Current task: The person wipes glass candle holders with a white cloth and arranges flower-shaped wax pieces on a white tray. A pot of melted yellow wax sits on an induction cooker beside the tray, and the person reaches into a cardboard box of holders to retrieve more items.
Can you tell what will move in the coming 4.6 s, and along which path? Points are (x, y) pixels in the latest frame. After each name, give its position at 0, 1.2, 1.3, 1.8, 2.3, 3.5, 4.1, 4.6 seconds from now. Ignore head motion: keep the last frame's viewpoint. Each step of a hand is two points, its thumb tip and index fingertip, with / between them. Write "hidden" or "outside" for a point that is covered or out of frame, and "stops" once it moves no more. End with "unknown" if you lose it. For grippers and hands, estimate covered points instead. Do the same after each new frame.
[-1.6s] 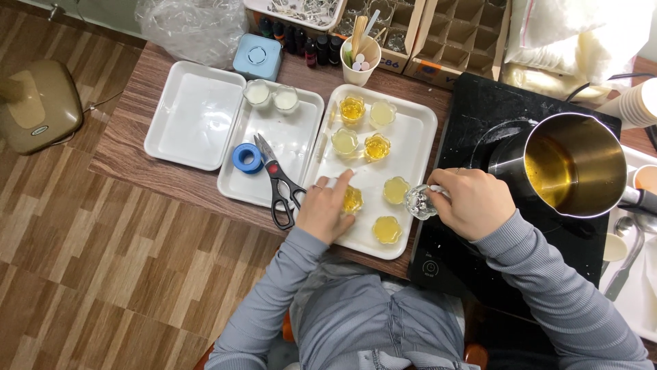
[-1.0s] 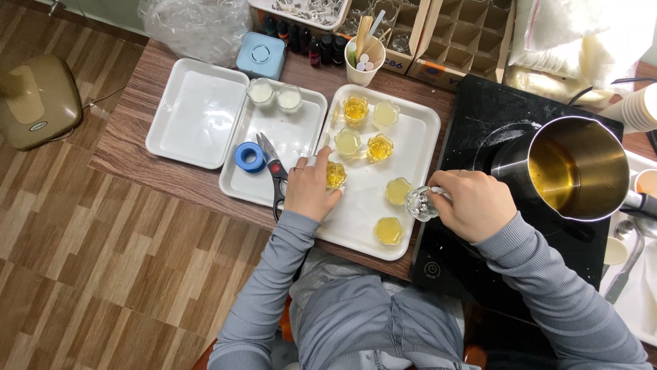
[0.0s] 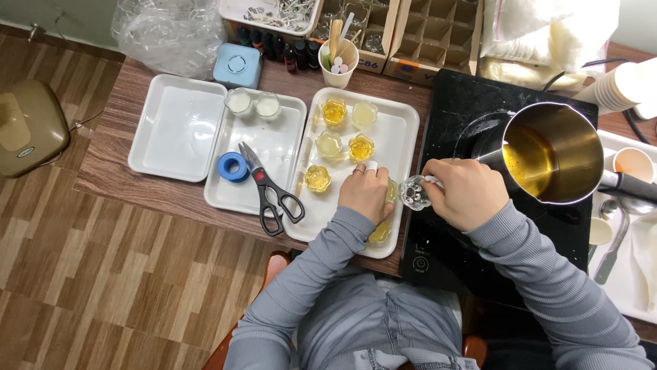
flower-shaped glass holder with pale yellow wax: (390, 190) (361, 182) stops
flower-shaped glass holder with yellow wax: (381, 232) (381, 232) (381, 232) (380, 231) (383, 230) (344, 220) (342, 214) (341, 214)
empty clear glass candle holder: (416, 192) (411, 194) (411, 194) (409, 195) (408, 195) (404, 198) stops
white wiping cloth: (432, 180) (428, 182) (427, 182) (423, 182) (423, 183) (418, 184) stops
left hand: (389, 205)/(380, 181) (364, 199)/(352, 174) (365, 203)/(351, 171) (382, 249)/(370, 211) (381, 248)/(374, 217) (345, 236)/(335, 212) (343, 230)/(331, 206) (377, 223)/(362, 177)
right hand: (425, 182)/(431, 180) (419, 184)/(424, 181) (420, 184)/(424, 181) (417, 184)/(422, 180) (416, 184)/(421, 180) (412, 188)/(417, 181) stops

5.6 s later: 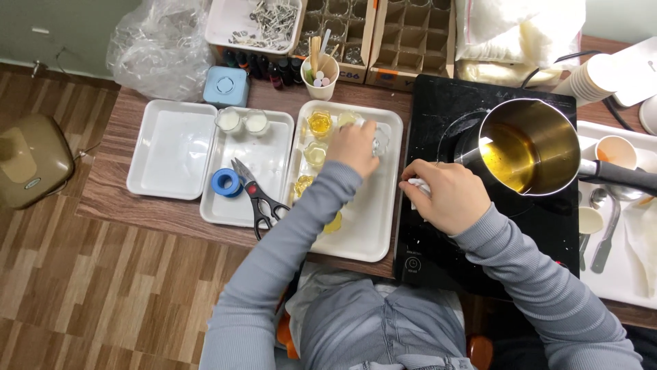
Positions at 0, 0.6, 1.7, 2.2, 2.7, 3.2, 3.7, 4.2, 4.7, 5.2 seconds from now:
empty clear glass candle holder: (378, 142) (390, 129) stops
empty clear glass candle holder: hidden hidden hidden hidden hidden hidden outside (387, 63) (376, 160) (375, 194)
white wiping cloth: (419, 188) (413, 200) hidden hidden hidden hidden hidden (420, 164) (423, 181) (415, 203)
left hand: (376, 154)/(373, 128) (377, 143)/(379, 121) (414, 15)/(412, 16) (421, 8)/(417, 15) (418, 18)/(417, 19) (423, 14)/(418, 13) outside (367, 54)/(376, 55) (357, 144)/(374, 139) (396, 215)/(383, 169)
right hand: (403, 186)/(406, 181) (400, 201)/(402, 190) (407, 243)/(402, 245) unknown

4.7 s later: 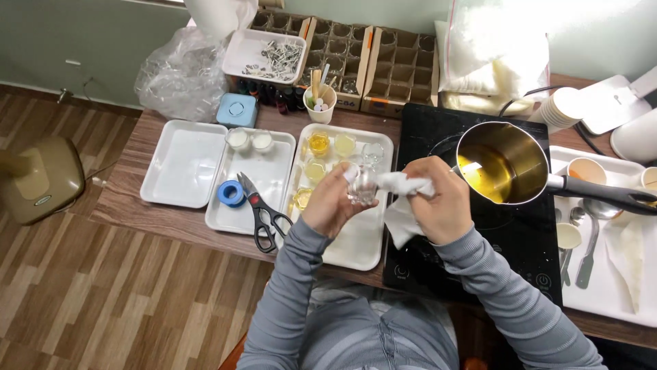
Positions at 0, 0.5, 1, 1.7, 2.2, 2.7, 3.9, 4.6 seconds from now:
empty clear glass candle holder: (362, 185) (359, 215) (384, 223) (386, 213) (379, 214) (371, 213) (367, 194) (367, 197)
white wiping cloth: (403, 203) (393, 222) (405, 231) (402, 204) (399, 188) (392, 209) (418, 178) (397, 195)
left hand: (345, 170)/(361, 166) (379, 236)/(367, 193) (392, 244)/(391, 205) (391, 237)/(380, 199) (383, 232)/(377, 196) (373, 220)/(379, 200) (367, 206)/(360, 180) (381, 217)/(370, 184)
right hand: (415, 194)/(411, 178) (405, 224)/(402, 208) (410, 244)/(396, 240) (402, 222)/(399, 209) (401, 205)/(406, 197) (401, 215)/(394, 202) (415, 193)/(408, 173) (408, 220)/(395, 210)

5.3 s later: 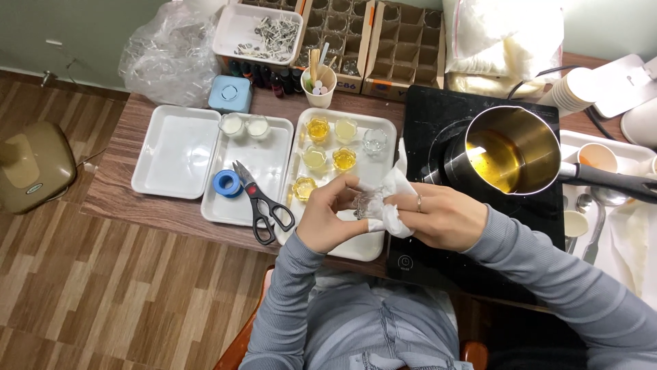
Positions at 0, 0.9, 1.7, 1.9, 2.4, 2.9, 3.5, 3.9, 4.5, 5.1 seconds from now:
empty clear glass candle holder: (368, 203) (361, 206) hidden hidden hidden (376, 165) stops
white wiping cloth: (396, 199) (437, 197) (415, 188) (415, 192) (418, 181) (417, 171) (421, 128) (421, 129) (419, 129) (419, 144)
left hand: (378, 224)/(368, 189) (369, 232)/(368, 192) (368, 174)/(376, 162) (374, 167)/(376, 165) (375, 161)/(377, 159) (390, 62)/(381, 54) (391, 25)/(390, 31) (391, 29)/(389, 34) stops
right hand: (408, 229)/(398, 220) (420, 248)/(429, 228) (430, 210)/(404, 200) (421, 207)/(409, 196) (442, 196)/(420, 178) (429, 194)/(413, 190) (430, 155)/(417, 147) (428, 160)/(418, 153) (424, 164)/(417, 158) (425, 175)/(414, 164)

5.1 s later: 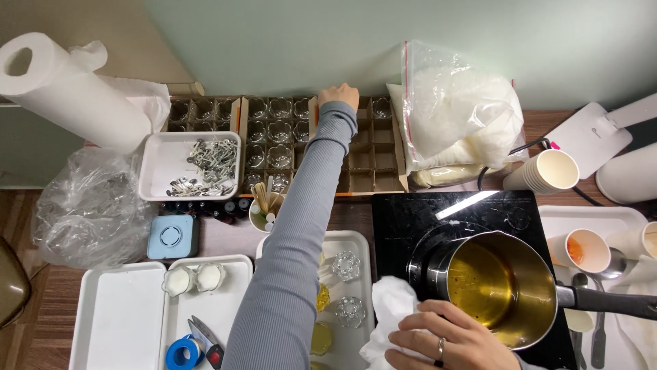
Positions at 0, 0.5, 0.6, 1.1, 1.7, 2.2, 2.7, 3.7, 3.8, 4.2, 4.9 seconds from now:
empty clear glass candle holder: hidden hidden hidden (346, 86) (286, 143) (312, 251) (324, 341) outside outside outside outside
white wiping cloth: (393, 317) (368, 309) (364, 314) (356, 325) (364, 340) (361, 307) (351, 368) (370, 361) outside outside (395, 366)
left hand: (347, 105)/(342, 108) (336, 110)/(331, 110) (335, 114)/(331, 112) (335, 85)/(335, 91) (258, 140)/(279, 145) (309, 248)/(308, 230) (345, 362)/(333, 316) outside outside outside outside
right hand: outside/(391, 356) (395, 329)/(371, 312) (388, 331)/(368, 316) (389, 337)/(364, 322) (393, 350)/(372, 337) (378, 312)/(378, 299) outside (388, 368)/(364, 358) outside outside outside/(395, 361)

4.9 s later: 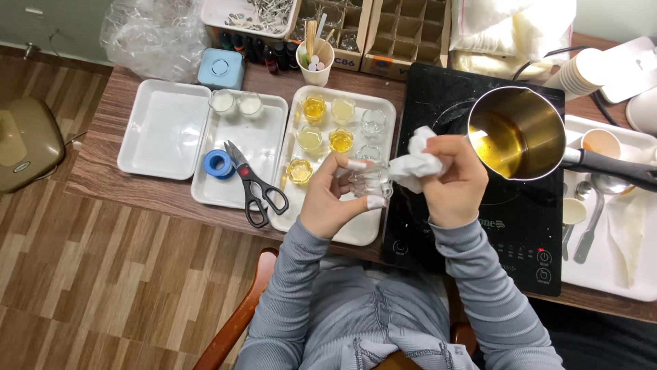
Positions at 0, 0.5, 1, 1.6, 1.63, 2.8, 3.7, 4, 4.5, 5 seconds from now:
empty clear glass candle holder: (372, 182) (365, 183) (367, 188) (379, 190) (379, 188) (361, 195) (368, 188) stops
white wiping cloth: (415, 162) (384, 179) (395, 187) (399, 178) (399, 178) (418, 183) (407, 174) (407, 174) (393, 142) (398, 116)
left hand: (382, 203)/(365, 172) (377, 202)/(361, 172) (377, 205)/(367, 174) (383, 205)/(375, 181) (383, 203)/(374, 177) (367, 213)/(364, 168) (357, 199)/(366, 174) (356, 148)/(362, 126) (415, 13)/(417, 10) (416, 6)/(419, 2)
right hand: (414, 169)/(416, 154) (394, 209)/(382, 187) (407, 204)/(401, 190) (382, 182)/(390, 170) (383, 180)/(392, 167) (401, 196)/(415, 172) (405, 185)/(400, 158) (406, 184)/(403, 159) (396, 161)/(386, 138) (398, 139)/(384, 117)

